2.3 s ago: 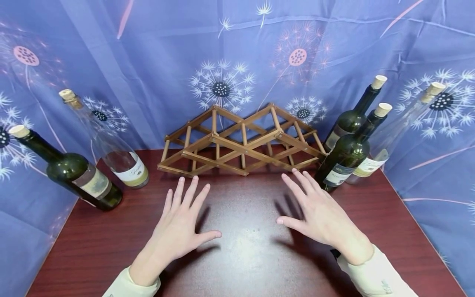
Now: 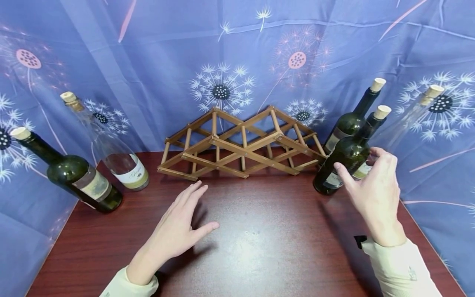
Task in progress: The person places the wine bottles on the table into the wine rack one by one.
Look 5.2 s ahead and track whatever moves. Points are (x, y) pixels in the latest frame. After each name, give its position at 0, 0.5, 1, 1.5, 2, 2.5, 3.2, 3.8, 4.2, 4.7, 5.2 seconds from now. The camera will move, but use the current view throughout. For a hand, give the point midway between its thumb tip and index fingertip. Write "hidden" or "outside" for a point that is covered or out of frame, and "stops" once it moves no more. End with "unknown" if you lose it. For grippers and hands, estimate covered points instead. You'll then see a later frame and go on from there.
dark green wine bottle with blue-grey label: (348, 157) (348, 156) (348, 157) (337, 161) (325, 163) (305, 175) (278, 190) (269, 195) (267, 197) (264, 199) (255, 199)
right hand: (358, 157) (354, 155) (352, 158) (340, 162) (325, 168) (305, 176) (279, 189) (269, 194) (267, 197) (264, 200) (270, 207)

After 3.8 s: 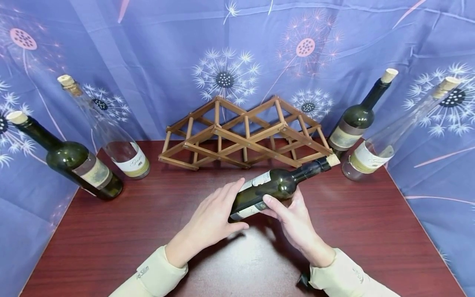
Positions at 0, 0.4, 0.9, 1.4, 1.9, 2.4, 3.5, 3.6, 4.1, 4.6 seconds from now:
dark green wine bottle with blue-grey label: (273, 188) (271, 190) (267, 192) (257, 191) (252, 193) (251, 199) (257, 211) (257, 211) (261, 212) (268, 210)
left hand: (249, 203) (246, 203) (240, 204) (232, 203) (228, 204) (227, 209) (233, 222) (233, 222) (234, 217) (233, 210)
right hand: (272, 187) (270, 190) (267, 193) (272, 200) (283, 200) (280, 197) (282, 201) (282, 203) (285, 207) (295, 208)

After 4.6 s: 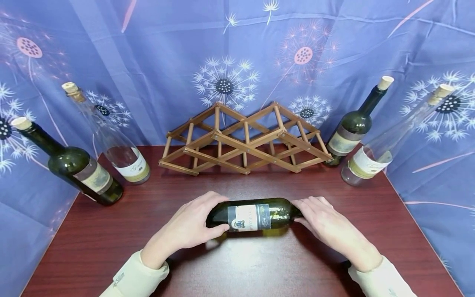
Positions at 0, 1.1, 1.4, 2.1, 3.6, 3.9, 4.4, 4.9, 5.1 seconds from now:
dark green wine bottle with blue-grey label: (267, 214) (305, 201) (315, 198) (332, 193) (343, 188) (340, 189) (335, 190) (329, 188) (326, 187)
left hand: (232, 214) (214, 202) (210, 202) unknown
right hand: (295, 212) (333, 211) (342, 209) (358, 209) (369, 209) (367, 211) (359, 214) (350, 216) (347, 214)

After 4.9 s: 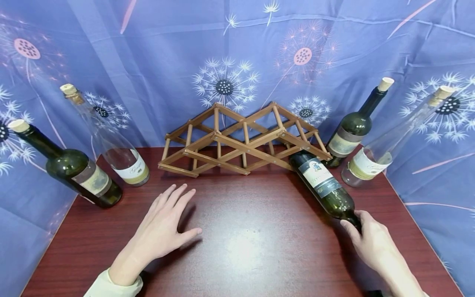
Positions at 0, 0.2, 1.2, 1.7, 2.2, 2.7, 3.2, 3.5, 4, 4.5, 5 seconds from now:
dark green wine bottle with blue-grey label: (329, 189) (326, 188) (311, 173) (305, 166) (304, 163) stops
right hand: (350, 218) (347, 216) (325, 195) (320, 187) (318, 182) (317, 179) (317, 177) (317, 178) (317, 177) (316, 178) (317, 175)

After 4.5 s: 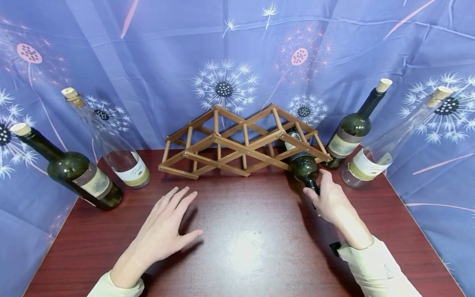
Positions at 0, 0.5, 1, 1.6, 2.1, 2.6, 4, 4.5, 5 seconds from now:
clear wine bottle with white and yellow label: (391, 142) (391, 142) (391, 142) (391, 142) (391, 142) (392, 142) (397, 141) (402, 140) (396, 142)
right hand: (316, 180) (317, 176) (333, 171) (369, 164) (391, 154) (385, 150) (386, 150) (392, 146) (386, 148)

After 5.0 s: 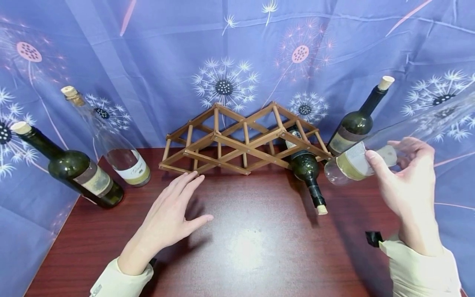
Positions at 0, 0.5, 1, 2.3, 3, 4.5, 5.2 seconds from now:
clear wine bottle with white and yellow label: (398, 140) (385, 143) (363, 148) (303, 174) (286, 187) (276, 193) (267, 187)
left hand: (210, 197) (211, 195) (218, 194) (241, 202) (249, 204) (244, 203) (236, 200)
right hand: (387, 147) (371, 151) (344, 157) (288, 182) (272, 192) (265, 199) (273, 204)

